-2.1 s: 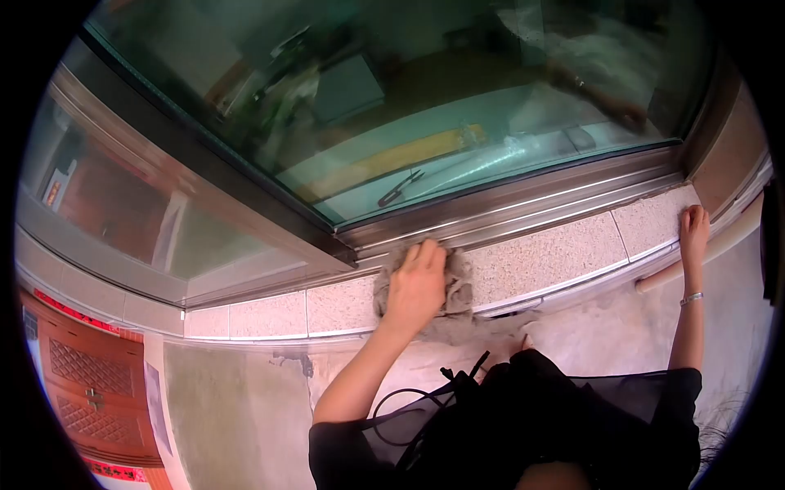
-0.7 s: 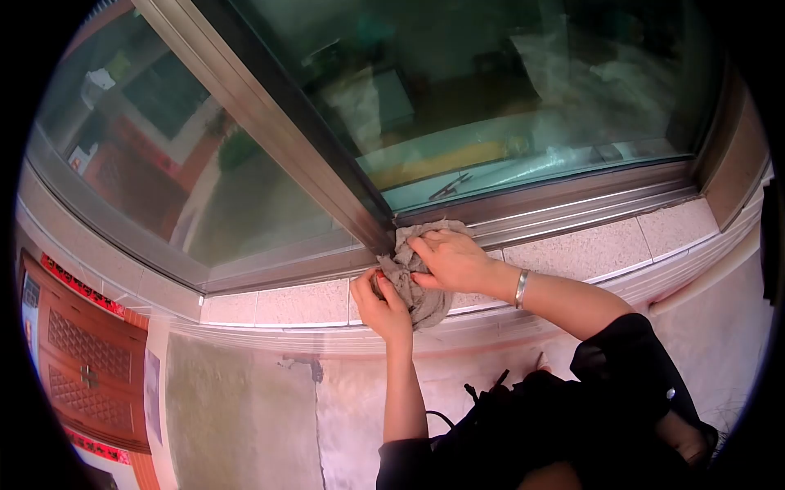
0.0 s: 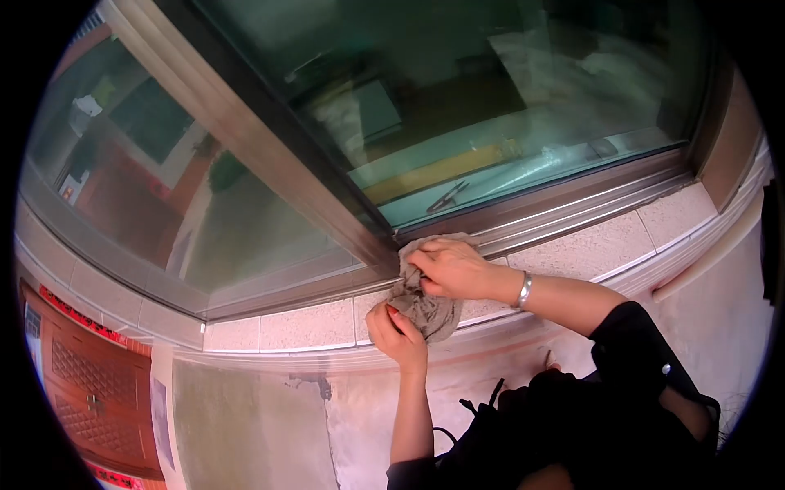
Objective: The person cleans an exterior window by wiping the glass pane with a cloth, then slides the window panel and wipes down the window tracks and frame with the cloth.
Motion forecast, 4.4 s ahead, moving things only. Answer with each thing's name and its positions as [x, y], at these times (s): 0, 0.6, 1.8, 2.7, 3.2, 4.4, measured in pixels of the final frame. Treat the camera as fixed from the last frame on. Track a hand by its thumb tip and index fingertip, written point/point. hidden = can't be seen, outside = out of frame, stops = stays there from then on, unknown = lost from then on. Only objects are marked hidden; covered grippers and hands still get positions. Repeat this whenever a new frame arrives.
gray-brown cloth: [427, 294] [428, 293] [660, 195] [421, 282] [431, 281] [637, 215]
left hand: [394, 310]/[388, 301] [393, 308]/[391, 302] [658, 232]/[682, 209] [401, 327]/[398, 297] [407, 328]/[399, 299] [410, 208]/[343, 197]
right hand: [426, 283]/[418, 261] [419, 278]/[411, 255] [671, 181]/[678, 163] [447, 281]/[437, 267] [438, 274]/[430, 266] [639, 194]/[650, 175]

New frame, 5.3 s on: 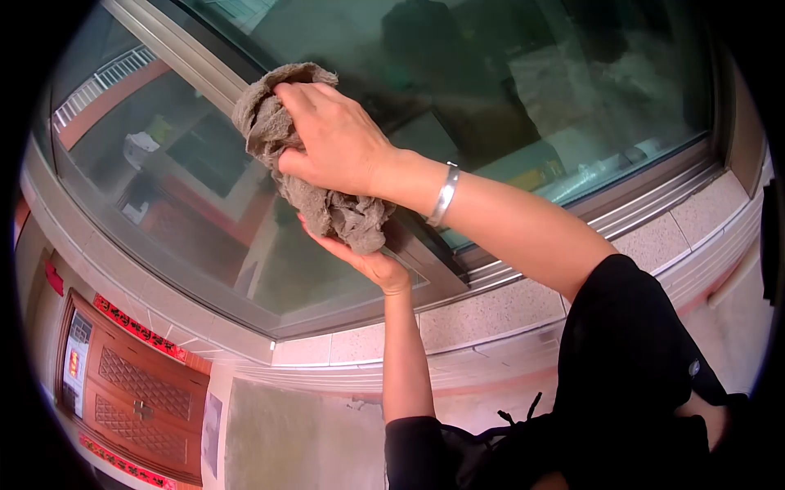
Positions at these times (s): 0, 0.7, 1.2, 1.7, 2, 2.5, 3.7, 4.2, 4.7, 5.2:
gray-brown cloth: [307, 171] [459, 294] [641, 256] [643, 256] [648, 251] [651, 256] [658, 248] [722, 214] [603, 282] [519, 323]
metal-framed sliding glass window panel: [184, 196] [184, 196] [158, 167] [201, 175] [302, 196] [415, 146] [526, 55] [534, 101] [488, 144] [521, 148]
left hand: [362, 243]/[307, 226] [408, 269]/[379, 249] [421, 229]/[386, 251] [487, 206]/[451, 221] [606, 190]/[565, 170] [323, 276]/[288, 302] [409, 251]/[379, 257] [424, 245]/[391, 251] [435, 246]/[397, 249] [407, 325]/[386, 322]
right hand: [288, 155]/[281, 93] [468, 307]/[470, 281] [662, 240]/[664, 209] [668, 243]/[669, 213] [671, 236]/[673, 211] [673, 238]/[677, 209] [677, 226]/[681, 198] [724, 177]/[733, 176] [579, 262]/[597, 248] [532, 297]/[537, 270]

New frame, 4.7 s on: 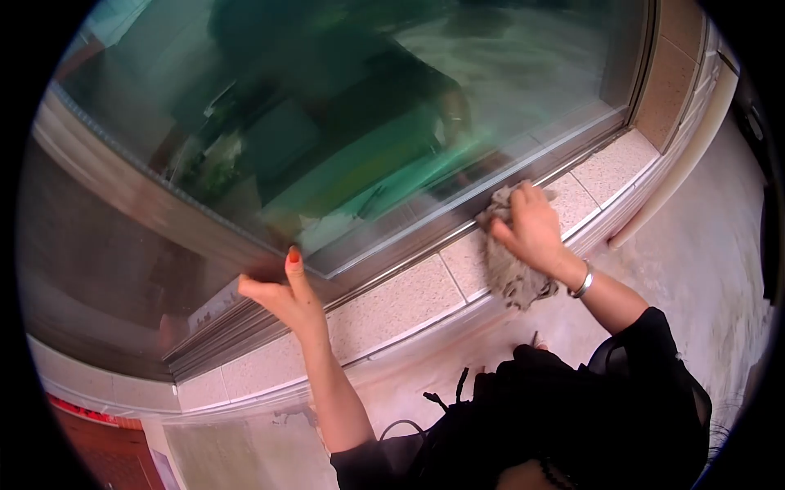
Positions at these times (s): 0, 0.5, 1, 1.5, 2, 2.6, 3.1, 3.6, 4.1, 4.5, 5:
gray-brown cloth: [513, 251] [422, 314] [401, 321] [303, 365] [299, 336] [254, 367] [239, 363] [259, 355] [245, 353] [286, 354] [260, 360]
metal-framed sliding glass window panel: [356, 104] [399, 107] [392, 122] [204, 280] [117, 269] stops
left hand: [300, 242]/[258, 253] [295, 336]/[271, 337] [296, 337]/[275, 334] [230, 379]/[221, 372] [216, 377]/[206, 370] [238, 388]/[224, 373] [239, 396]/[222, 380] [243, 393]/[231, 376] [242, 391]/[230, 373] [234, 393]/[227, 381] [197, 386]/[193, 380]
right hand: [480, 233]/[499, 215] [431, 283]/[432, 251] [358, 309]/[361, 295] [287, 330]/[275, 315] [258, 340]/[248, 330] [296, 360]/[296, 343] [268, 305]/[277, 297] [290, 295]/[301, 288] [267, 290]/[263, 287] [284, 287]/[287, 289] [252, 305]/[251, 311]

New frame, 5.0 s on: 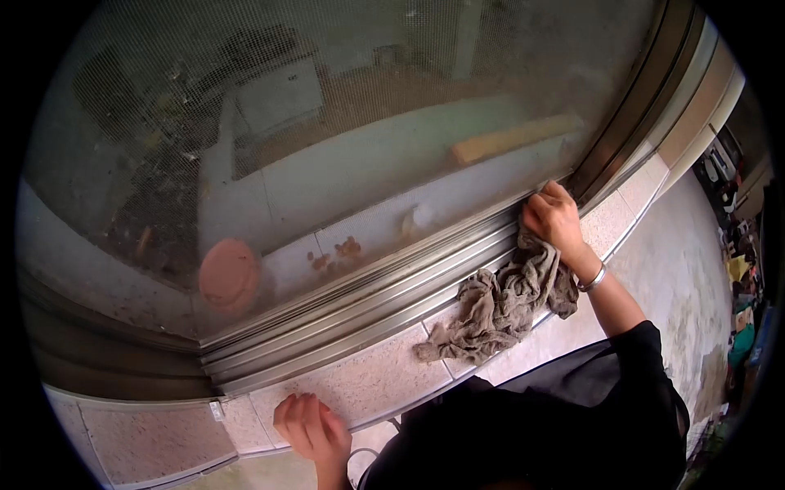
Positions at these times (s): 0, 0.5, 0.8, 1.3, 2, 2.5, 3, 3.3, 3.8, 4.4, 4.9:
gray-brown cloth: [509, 298] [500, 310] [494, 292] [501, 286] [541, 267] [527, 282] [541, 272] [532, 277] [528, 281] [499, 294] [514, 293]
right hand: [520, 214]/[529, 218] [490, 278]/[495, 234] [542, 273]/[545, 242] [596, 242]/[595, 234] [646, 196]/[655, 175] [584, 204]/[589, 196] [639, 187]/[626, 190] [577, 214]/[585, 210] [569, 200]/[571, 198] [481, 262]/[489, 252] [563, 202]/[566, 200]

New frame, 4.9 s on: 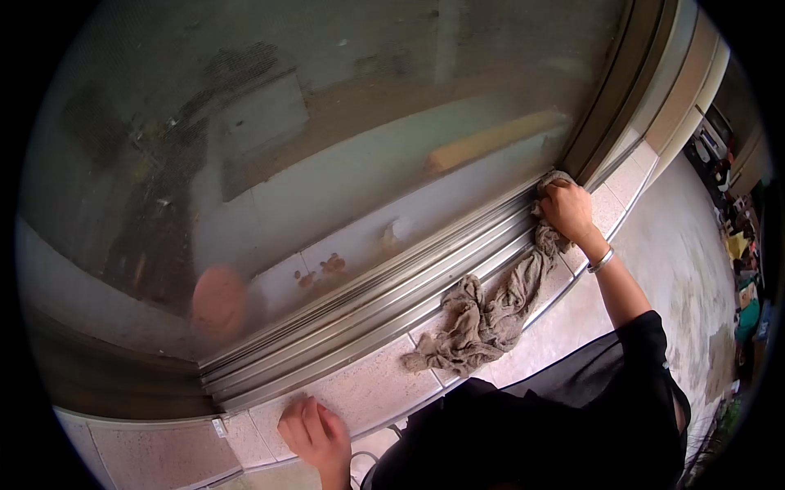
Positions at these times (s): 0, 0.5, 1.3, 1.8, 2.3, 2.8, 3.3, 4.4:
gray-brown cloth: [503, 296] [485, 286] [489, 299] [338, 344] [286, 359] [345, 361] [480, 287] [493, 289]
left hand: [315, 411]/[311, 403] [322, 413]/[318, 404] [318, 410]/[313, 403] [317, 425]/[308, 419] [259, 436]/[247, 431] [254, 435]/[225, 424] stops
right hand: [546, 201]/[549, 198] [398, 305]/[397, 296] [484, 245]/[489, 241] [257, 383]/[253, 373] [216, 392]/[200, 382] [331, 351]/[318, 339] [536, 209]/[538, 200] [555, 231]/[555, 218]

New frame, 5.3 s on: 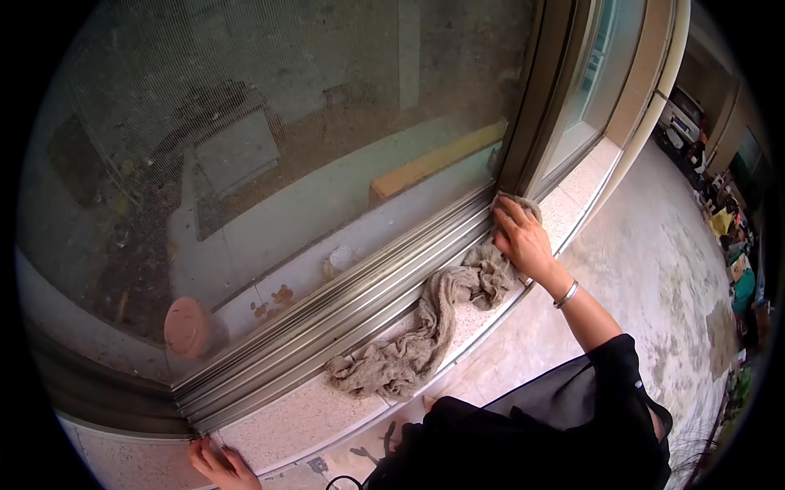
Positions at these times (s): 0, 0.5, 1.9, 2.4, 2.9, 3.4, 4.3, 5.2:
gray-brown cloth: [435, 306] [441, 303] [442, 312] [442, 311] [441, 313] [423, 324] [441, 318] [442, 326]
right hand: [500, 234]/[498, 207] [512, 245]/[503, 228] [495, 229]/[500, 221] [482, 243]/[481, 234] [499, 229]/[493, 205] [424, 295]/[407, 279] [485, 238]/[475, 223] [494, 225]/[499, 213]

